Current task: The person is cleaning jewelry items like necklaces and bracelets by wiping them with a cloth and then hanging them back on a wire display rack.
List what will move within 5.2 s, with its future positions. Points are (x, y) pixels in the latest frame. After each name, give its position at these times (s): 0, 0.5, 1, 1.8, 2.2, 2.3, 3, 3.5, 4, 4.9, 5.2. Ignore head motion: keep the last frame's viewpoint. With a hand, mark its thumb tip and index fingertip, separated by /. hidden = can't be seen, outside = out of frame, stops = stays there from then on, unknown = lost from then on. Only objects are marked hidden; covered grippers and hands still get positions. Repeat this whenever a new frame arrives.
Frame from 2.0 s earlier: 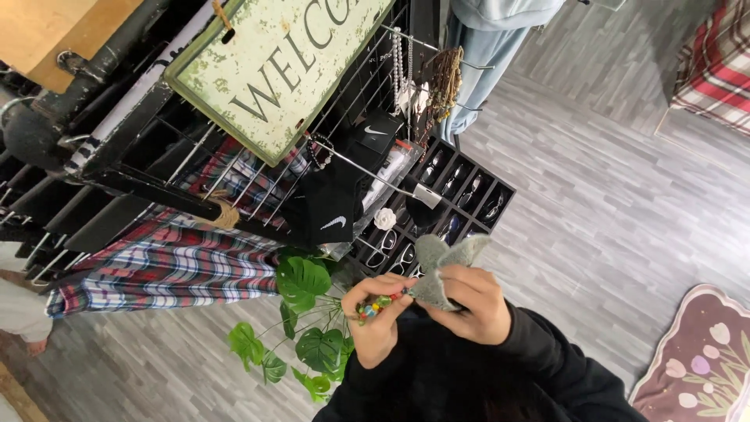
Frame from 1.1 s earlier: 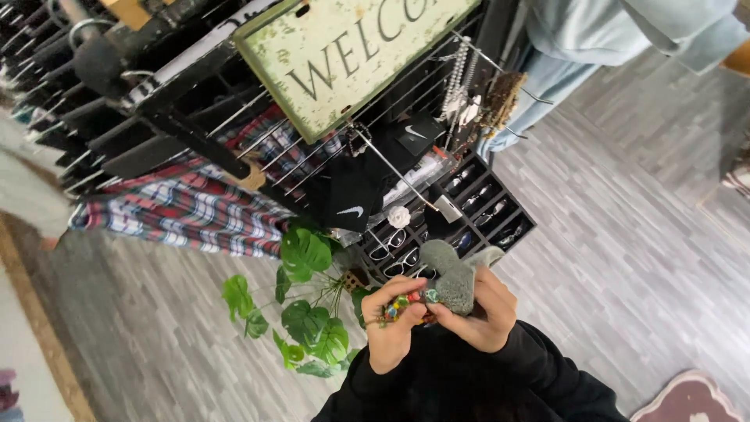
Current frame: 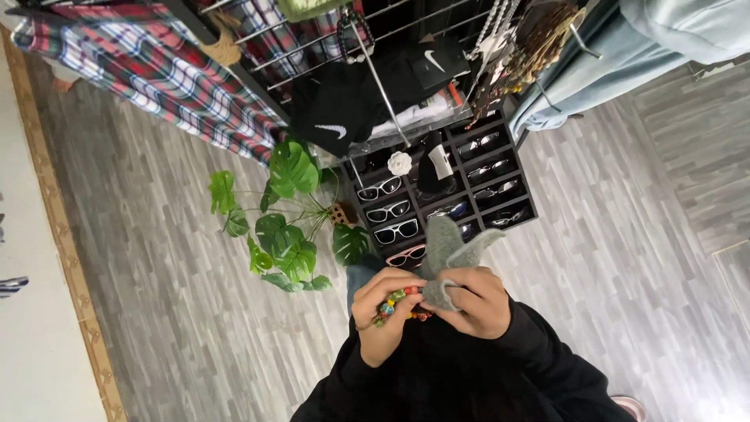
gray-green cleaning cloth: (449, 263) (438, 266) (439, 262) (449, 270) (454, 270) (457, 276) (443, 294) (430, 280) (427, 271) (407, 275) (421, 269)
multicolored bead bracelet: (401, 304) (402, 320) (413, 291) (419, 316) (417, 323) (418, 323) (428, 329) (412, 319) (401, 315) (421, 327) (399, 311)
left hand: (420, 290)/(423, 282) (419, 307)/(418, 298) (417, 288)/(414, 274) (430, 323)/(417, 296) (430, 329)/(416, 310) (430, 329)/(415, 312) (425, 310)/(419, 306) (416, 316)/(408, 308) (409, 313)/(398, 309) (412, 313)/(408, 306) (402, 311)/(398, 300)
right hand: (422, 304)/(440, 295) (430, 303)/(424, 293) (433, 296)/(432, 276) (434, 322)/(435, 308) (455, 327)/(448, 324) (448, 327)/(446, 324) (442, 301)/(435, 290) (425, 318)/(423, 302) (416, 315)/(412, 298) (423, 309)/(415, 304) (414, 307)/(411, 293)

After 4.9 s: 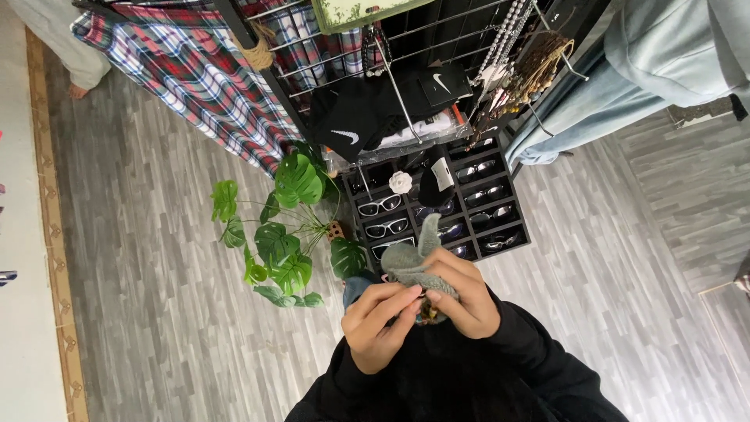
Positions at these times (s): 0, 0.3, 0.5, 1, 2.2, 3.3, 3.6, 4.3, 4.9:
gray-green cleaning cloth: (415, 260) (427, 257) (449, 251) (433, 250) (437, 244) (421, 251) (433, 236) (439, 240) (429, 248)
multicolored bead bracelet: (425, 308) (406, 294) (403, 297) (409, 293) (412, 295) (402, 283) (397, 280) (393, 281) (408, 284)
left hand: (417, 296)/(415, 288) (408, 293)/(405, 282) (414, 294)/(408, 281) (406, 291)/(408, 281) (418, 284)/(414, 277) (402, 270)/(400, 269) (407, 269)/(398, 265) (414, 271)/(400, 268) (422, 272)/(415, 263)
right hand: (429, 289)/(420, 289) (419, 291)/(417, 280) (437, 301)/(434, 298) (420, 298)/(428, 273) (426, 288)/(419, 282) (419, 275)/(415, 257) (424, 263)/(417, 254) (433, 269)/(423, 272) (426, 272)/(423, 262)

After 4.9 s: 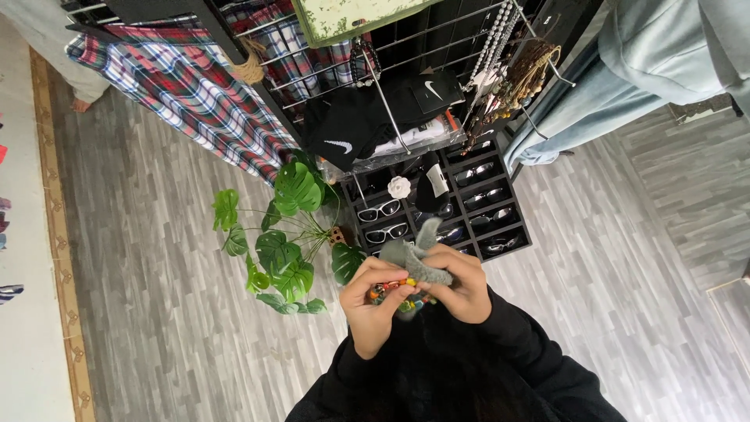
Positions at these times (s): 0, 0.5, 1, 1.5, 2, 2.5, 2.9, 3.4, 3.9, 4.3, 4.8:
gray-green cleaning cloth: (420, 258) (422, 255) (426, 258) (422, 259) (420, 260) (418, 268) (452, 233) (498, 267) (498, 263) (496, 264) (503, 274)
multicolored bead bracelet: (400, 294) (401, 298) (391, 298) (397, 299) (402, 292) (395, 287) (419, 277) (391, 120) (370, 76) stops
left hand: (413, 282)/(406, 273) (418, 288)/(409, 281) (417, 298)/(403, 286) (413, 290)/(405, 297) (394, 275)/(397, 282) (382, 277)/(382, 279) (423, 268)/(416, 279) (374, 108)/(379, 109) (347, 70)/(352, 72) (348, 75)/(349, 70) (525, 128)/(529, 115)
right hand: (417, 282)/(415, 272) (430, 285)/(421, 286) (412, 306)/(414, 283) (412, 298)/(414, 287) (413, 289)/(412, 276) (414, 293)/(407, 272) (435, 270)/(451, 260) (514, 237)/(511, 252) (503, 232)/(500, 245) (495, 232)/(492, 243) (498, 244)/(499, 254)

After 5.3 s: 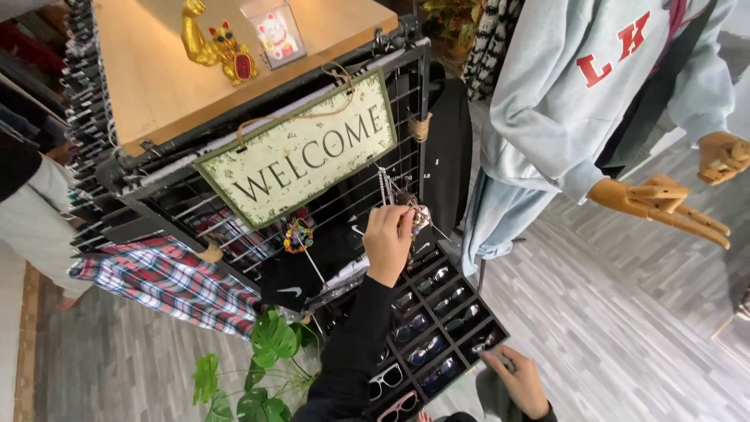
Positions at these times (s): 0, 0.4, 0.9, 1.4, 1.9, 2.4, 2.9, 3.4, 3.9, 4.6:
gray-green cleaning cloth: (493, 389) (452, 386) (443, 411) (421, 360) (405, 361) (414, 370) (386, 371) (384, 372) (385, 361) (411, 377)
cord bracelet with blue and cream beads: (415, 217) (483, 325) (437, 355) (397, 381) (384, 389) (379, 412) (369, 404) (363, 404) (365, 391) (406, 380)
left hand: (411, 212)/(408, 211) (477, 313)/(471, 319) (434, 356)/(427, 356) (384, 382)/(390, 371) (384, 385)/(387, 384) (387, 419)/(379, 405) (394, 414)/(383, 409) (381, 417)/(365, 411) (384, 398)/(372, 399) (408, 386)/(408, 371)
right hand: (485, 354)/(484, 364) (478, 334)/(475, 349) (431, 384)/(427, 360) (405, 378)/(416, 376) (394, 392)/(396, 386) outside/(416, 402) (382, 421)/(382, 400) (377, 421)/(374, 396) (381, 400)/(374, 384) (413, 385)/(410, 374)

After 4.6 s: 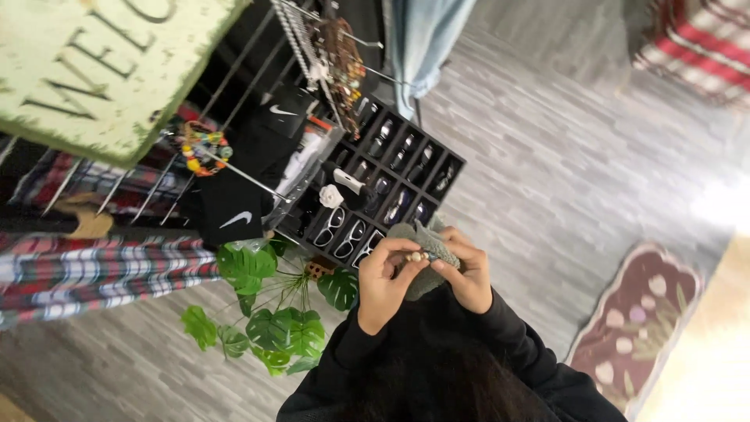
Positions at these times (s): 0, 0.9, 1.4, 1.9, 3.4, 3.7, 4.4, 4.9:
gray-green cleaning cloth: (424, 251) (384, 250) (358, 247) (376, 247) (378, 280) (371, 291) (391, 205) (419, 208)
cord bracelet with blue and cream beads: (421, 257) (350, 265) (338, 267) (349, 283) (333, 272) (348, 262) (267, 193) (217, 146)
left hand: (426, 261)/(420, 247) (356, 265)/(345, 266) (342, 268)/(323, 270) (350, 290)/(347, 274) (316, 279)/(326, 275) (321, 282)/(332, 282) (278, 191)/(292, 187) (206, 155)/(214, 150)
right hand: (430, 257)/(422, 248) (371, 265)/(367, 264) (346, 266)/(344, 253) (354, 278)/(364, 270) (386, 290)/(375, 274) (377, 262)/(363, 270) (392, 201)/(382, 197) (418, 188)/(413, 197)

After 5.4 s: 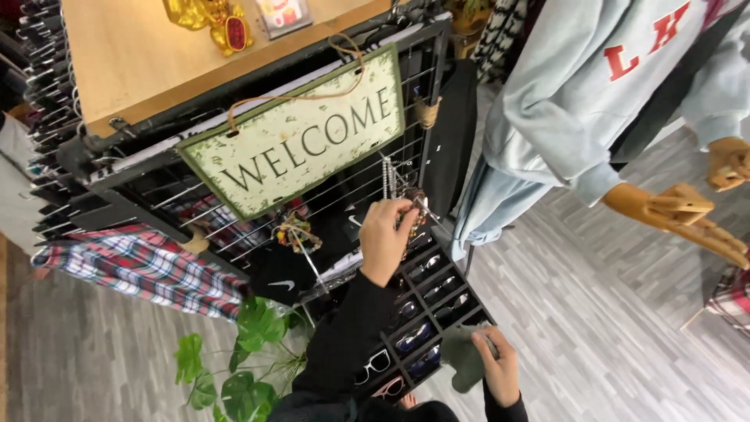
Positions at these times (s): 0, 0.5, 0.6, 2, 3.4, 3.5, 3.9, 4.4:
gray-green cleaning cloth: (463, 355) (488, 370) (488, 372) (427, 412) (411, 383) (410, 388) (430, 373) (405, 398)
dark cord bracelet with yellow bead: hidden (406, 210) (405, 212) hidden (397, 384) (394, 384) (384, 389) (391, 398)
left hand: (414, 212)/(409, 206) (414, 207)/(413, 208) (416, 208)/(414, 210) (417, 364)/(420, 362) (397, 388)/(396, 378) (394, 386)/(393, 381) (385, 392)/(386, 384) (392, 398)/(389, 388)
right hand: (475, 334)/(471, 341) (500, 347)/(493, 352) (498, 348)/(492, 352) (433, 353)/(416, 365) (399, 397)/(393, 391) (398, 401)/(390, 391) (425, 383)/(418, 372) (396, 400)/(394, 397)

